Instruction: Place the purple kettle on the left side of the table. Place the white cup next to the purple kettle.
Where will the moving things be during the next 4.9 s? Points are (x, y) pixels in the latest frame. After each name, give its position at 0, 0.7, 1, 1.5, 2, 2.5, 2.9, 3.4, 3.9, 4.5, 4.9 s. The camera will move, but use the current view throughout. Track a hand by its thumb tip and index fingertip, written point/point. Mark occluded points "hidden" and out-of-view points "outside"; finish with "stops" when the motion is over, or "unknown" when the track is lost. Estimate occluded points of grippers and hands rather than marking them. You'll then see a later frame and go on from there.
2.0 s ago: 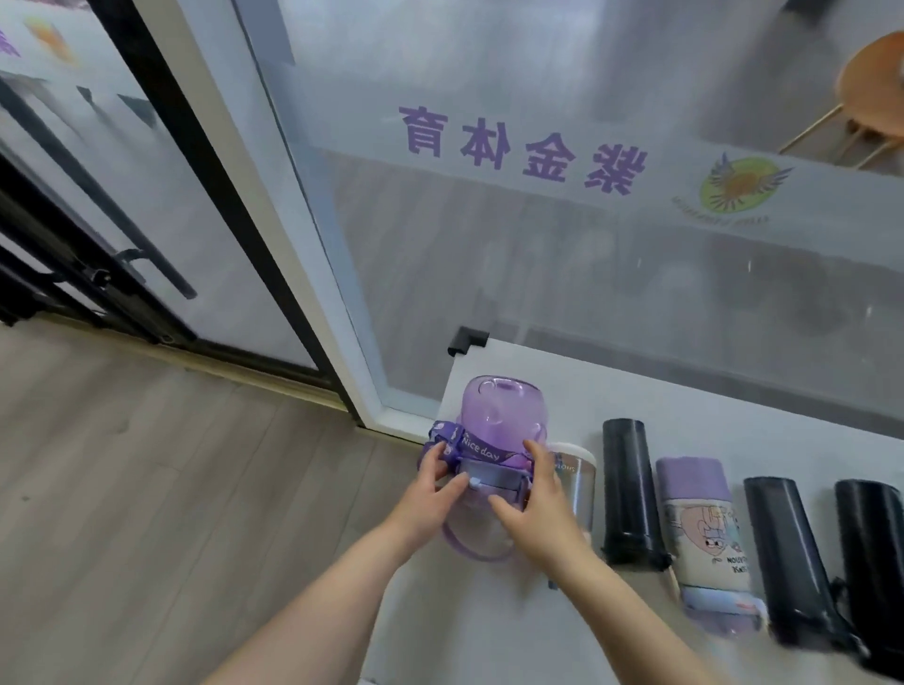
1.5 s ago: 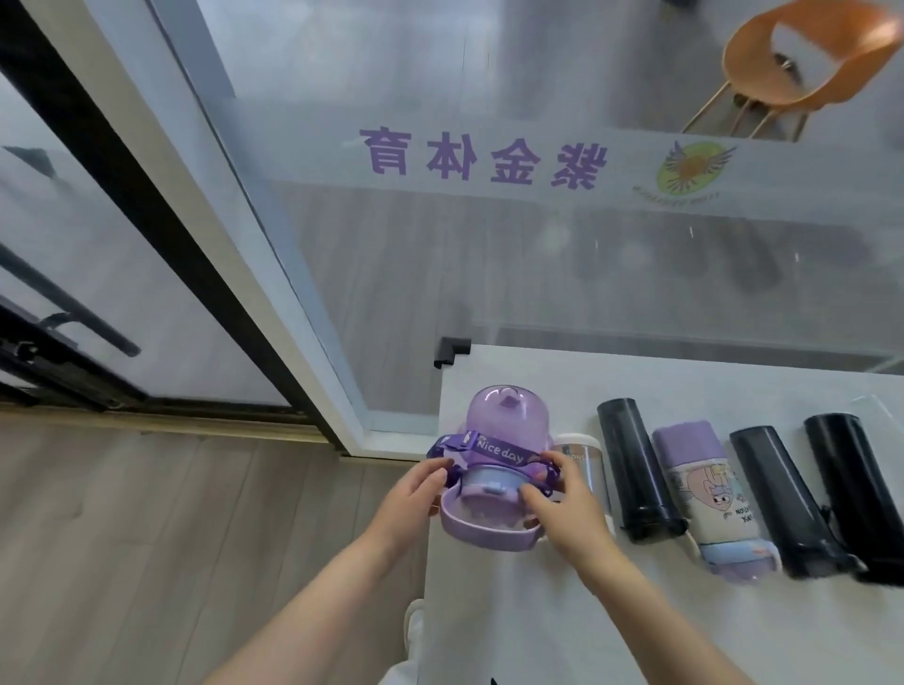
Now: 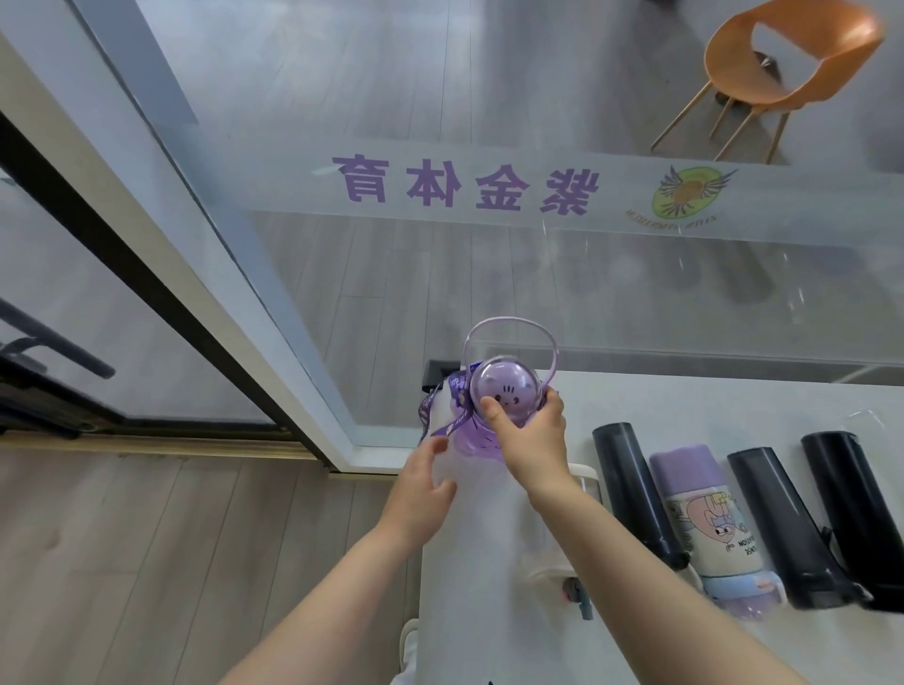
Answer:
purple kettle with handle and strap: (497, 407) (491, 366) stops
white cup with loop lid: (568, 544) (568, 544) (568, 544) (568, 544) (579, 523) (588, 516) (584, 497) (581, 494) (575, 417) (571, 371) (575, 371)
left hand: (444, 483)/(445, 437) (450, 532)/(454, 473) (452, 535)/(455, 476) (471, 527)/(454, 479) (472, 529)/(451, 486) (467, 529)/(452, 487) (465, 526)/(454, 483) stops
right hand: (485, 399)/(533, 385) (476, 352)/(523, 345) (491, 366)/(544, 352) (571, 515)/(566, 474) (552, 551)/(589, 482) (563, 468)/(572, 494) (563, 430)/(581, 476) (574, 538)/(611, 458) (558, 433)/(603, 386) (563, 388)/(602, 334) (620, 497)/(632, 444)

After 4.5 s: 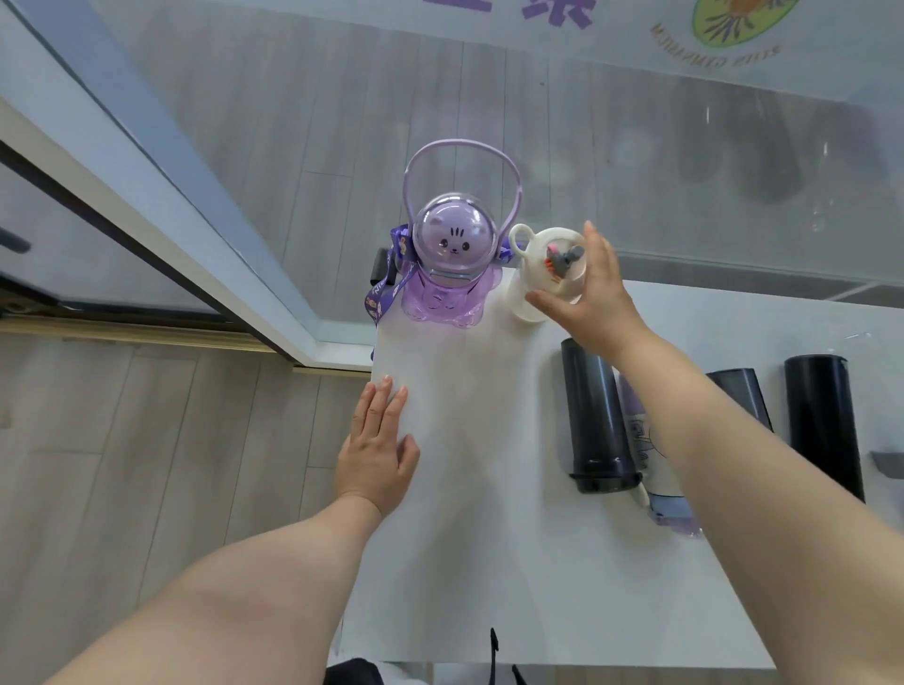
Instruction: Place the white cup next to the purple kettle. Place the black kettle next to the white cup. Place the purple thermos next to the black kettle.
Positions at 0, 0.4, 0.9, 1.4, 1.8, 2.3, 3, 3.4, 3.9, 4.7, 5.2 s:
dark translucent bottle: (597, 415) (597, 415) (597, 415) (603, 397) (634, 389) (618, 344) (631, 257) (645, 257) stops
purple cartoon thermos: (653, 459) (653, 459) (653, 459) (653, 459) (653, 459) (653, 459) (653, 459) (653, 459) (653, 459) (706, 454) (724, 476)
left hand: (407, 435)/(401, 391) (405, 434)/(400, 391) (406, 435)/(400, 392) (406, 435)/(402, 392) (406, 436)/(402, 391) (406, 435)/(401, 391) (405, 434)/(401, 390) (407, 436)/(403, 392) (408, 439)/(401, 396) (492, 467)/(482, 421) (649, 473)/(678, 396)
right hand: (531, 291)/(589, 226) (579, 417)/(602, 360) (565, 478)/(617, 426) (590, 453)/(641, 401) (628, 400)/(703, 344) (621, 333)/(677, 292) (633, 234)/(688, 194) (656, 245)/(729, 207) (702, 484)/(743, 447) (702, 505)/(746, 473) (714, 520)/(753, 475)

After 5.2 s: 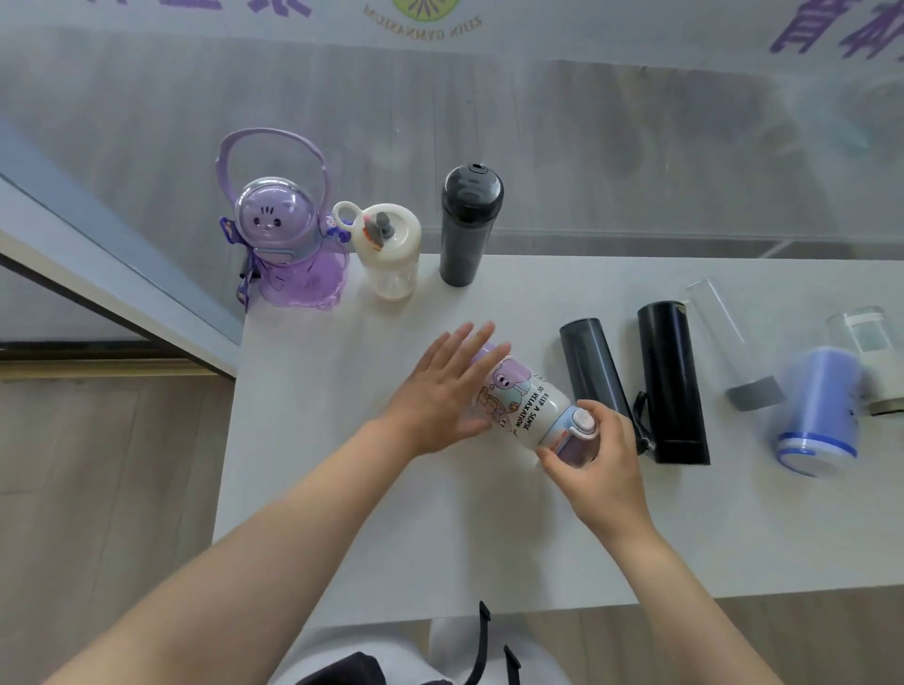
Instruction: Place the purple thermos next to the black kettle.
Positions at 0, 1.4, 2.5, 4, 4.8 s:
purple cartoon thermos: (530, 407) (553, 367) (535, 225) stops
left hand: (489, 420)/(499, 343) (482, 421)/(471, 365) (420, 403)/(418, 363) stops
right hand: (540, 454)/(572, 408) (512, 392)/(572, 331) (532, 241)/(562, 181) (380, 263)/(393, 214) (557, 374)/(563, 338)

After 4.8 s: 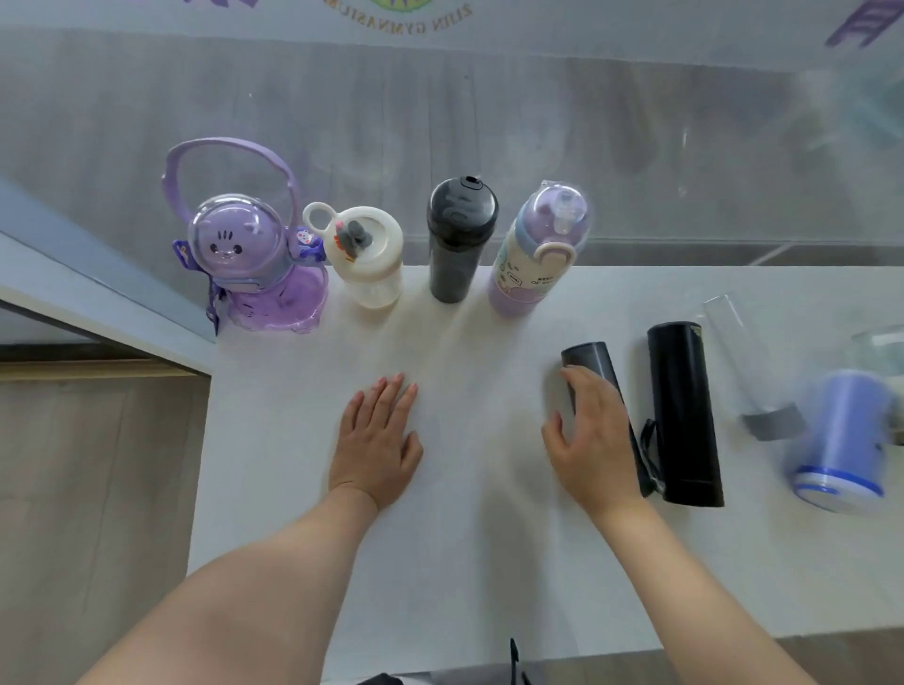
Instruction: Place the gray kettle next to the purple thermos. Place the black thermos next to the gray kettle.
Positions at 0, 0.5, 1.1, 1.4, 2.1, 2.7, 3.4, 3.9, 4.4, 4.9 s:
gray bottle with wrist strap: (602, 403) (599, 418) (635, 395) (642, 379) (627, 284) (614, 255) (630, 253) stops
black thermos: (685, 412) (685, 412) (685, 412) (685, 412) (685, 412) (685, 412) (685, 412) (726, 424) (765, 427) (857, 384)
left hand: (409, 437)/(409, 391) (409, 436)/(407, 389) (408, 435)/(407, 390) (408, 436)/(407, 390) (409, 435)/(407, 390) (409, 436)/(407, 389) (409, 436)/(407, 393) (493, 455)/(463, 415) (557, 471)/(533, 427) (554, 472)/(532, 427)
right hand: (559, 412)/(567, 371) (578, 492)/(644, 449) (634, 443)/(705, 405) (656, 405)/(709, 355) (620, 275)/(661, 222) (608, 243)/(658, 195) (667, 404)/(716, 372) (684, 480)/(720, 428) (728, 467)/(739, 422) (826, 382)/(861, 342)

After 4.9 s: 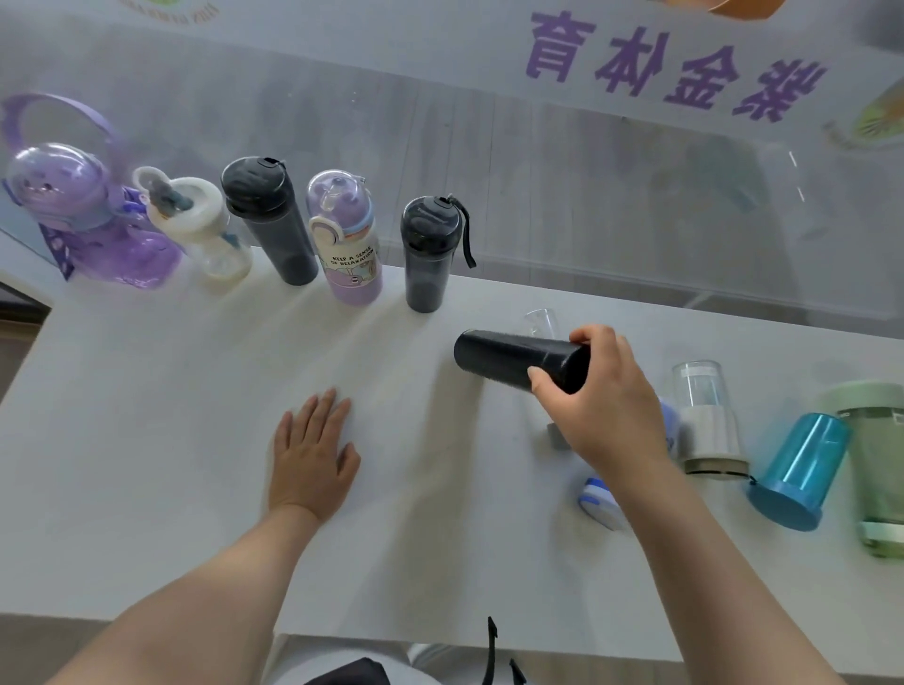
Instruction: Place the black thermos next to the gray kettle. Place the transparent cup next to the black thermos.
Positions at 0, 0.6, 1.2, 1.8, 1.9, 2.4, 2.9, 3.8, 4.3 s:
black thermos: (521, 360) (495, 335) (523, 328) (517, 318) (515, 310) (505, 259) (507, 253) (516, 255) (516, 255)
transparent cup with gray lid: (545, 328) (545, 328) (545, 328) (545, 328) (545, 328) (545, 328) (545, 328) (559, 379) (583, 353)
right hand: (534, 369)/(574, 339) (500, 355)/(521, 279) (520, 329)/(555, 271) (513, 304)/(562, 269) (510, 285)/(563, 261) (492, 231)/(544, 209) (492, 214)/(557, 174) (553, 435)/(582, 391) (592, 377)/(635, 339)

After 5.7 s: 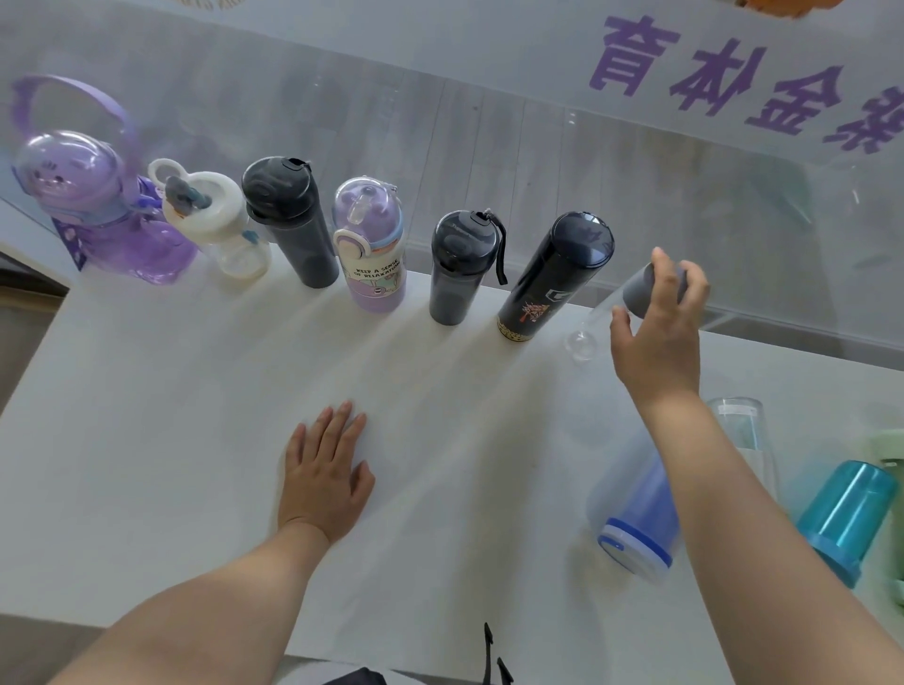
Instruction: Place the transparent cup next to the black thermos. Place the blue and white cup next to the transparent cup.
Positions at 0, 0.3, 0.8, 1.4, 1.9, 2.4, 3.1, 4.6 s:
blue and white cup: (646, 518) (646, 518) (646, 518) (646, 518) (646, 518) (692, 517) (766, 450) (728, 315)
left hand: (360, 467)/(357, 421) (359, 467)/(358, 420) (359, 469)/(358, 422) (363, 470)/(363, 421) (505, 503)/(512, 457) (537, 496)/(531, 453) stops
right hand: (622, 309)/(656, 253) (623, 305)/(658, 253) (633, 329)/(698, 283) (656, 531)/(667, 501) (687, 559)/(656, 499) (683, 541)/(658, 493) (700, 472)/(731, 425) (668, 331)/(716, 333)

